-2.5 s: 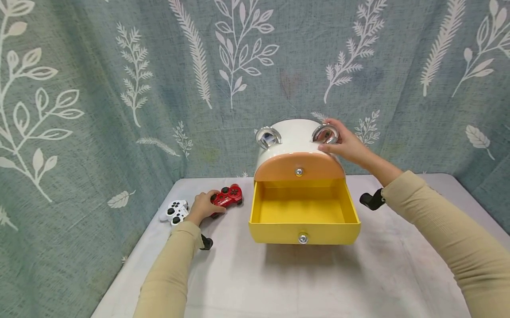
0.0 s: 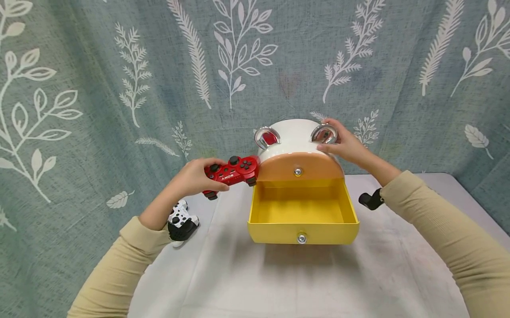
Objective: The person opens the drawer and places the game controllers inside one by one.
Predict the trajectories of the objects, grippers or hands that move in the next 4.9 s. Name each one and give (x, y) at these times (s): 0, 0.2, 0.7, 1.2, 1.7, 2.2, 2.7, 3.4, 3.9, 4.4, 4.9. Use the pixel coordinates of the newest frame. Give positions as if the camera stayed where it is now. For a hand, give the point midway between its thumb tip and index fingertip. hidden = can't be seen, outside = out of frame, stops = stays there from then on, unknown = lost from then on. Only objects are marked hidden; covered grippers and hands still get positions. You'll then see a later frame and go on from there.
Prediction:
red game controller: (233, 171) (235, 171) (255, 176) (284, 184) (293, 194) (297, 202) stops
left hand: (220, 175) (222, 175) (241, 180) (269, 189) (280, 197) (284, 205) (284, 206) (284, 203) (284, 202) (281, 200) (287, 207)

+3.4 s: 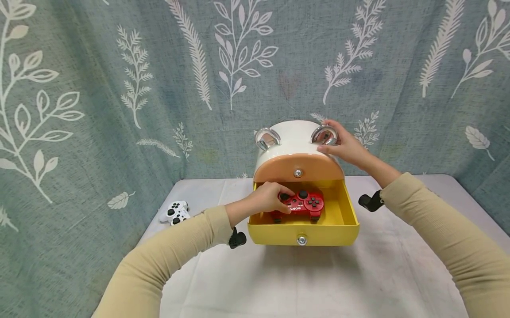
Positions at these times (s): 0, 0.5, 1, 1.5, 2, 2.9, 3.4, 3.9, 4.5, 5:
red game controller: (296, 204) (295, 204) (295, 204) (295, 204) (295, 204) (295, 204) (295, 204) (292, 195) (293, 189) hidden
yellow drawer: (303, 221) (303, 221) (303, 221) (303, 221) (303, 221) (303, 221) (302, 219) (299, 212) (300, 201) (300, 195)
left hand: (284, 203) (284, 203) (281, 201) (287, 208) (290, 243) (299, 242) (298, 240) (294, 229) (295, 213) (294, 204)

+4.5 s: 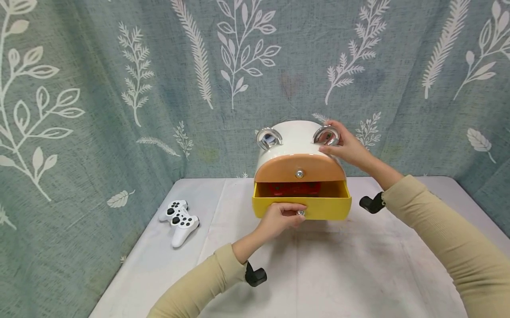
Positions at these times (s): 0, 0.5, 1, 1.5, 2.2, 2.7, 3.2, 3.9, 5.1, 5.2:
left hand: (296, 214) (296, 205) (295, 197) (295, 194) (293, 196) (289, 212) (292, 214) stops

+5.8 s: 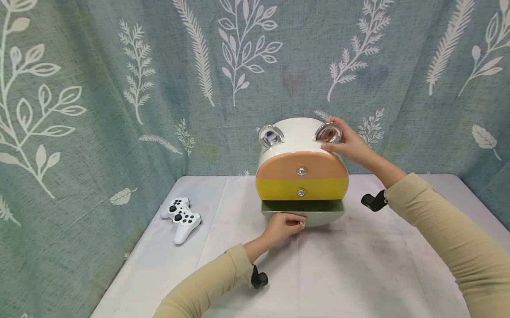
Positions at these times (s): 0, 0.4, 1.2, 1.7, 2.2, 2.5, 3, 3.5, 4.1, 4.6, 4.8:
gray-green drawer: (304, 212) (303, 218) (305, 226) (304, 230) stops
left hand: (296, 224) (296, 234) (298, 251) (297, 258) (298, 264) (297, 265) (299, 265) (275, 221) (226, 196) (197, 203) (187, 205)

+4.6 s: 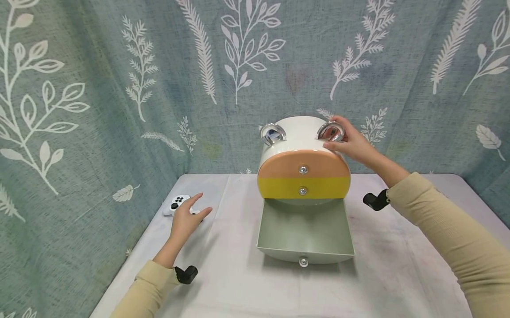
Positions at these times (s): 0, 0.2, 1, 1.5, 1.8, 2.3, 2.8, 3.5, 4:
white game controller: (179, 206) (179, 206) (184, 210) (184, 209) (185, 199) (198, 192) (214, 194) (244, 203) (258, 215)
left hand: (198, 200) (189, 203) (182, 214) (182, 212) (183, 206) (193, 201) (206, 207) (230, 220) (240, 230)

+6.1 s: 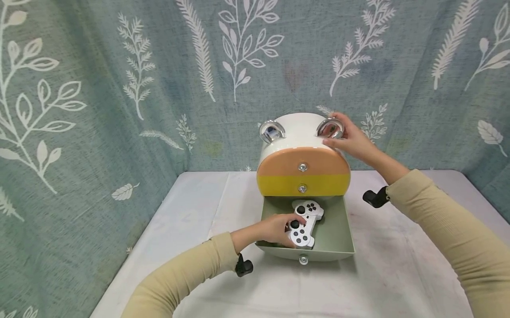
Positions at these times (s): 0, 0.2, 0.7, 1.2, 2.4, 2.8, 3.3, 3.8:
left hand: (291, 234) (289, 226) (291, 225) (287, 219) (297, 273) (298, 265) (300, 264) (300, 261)

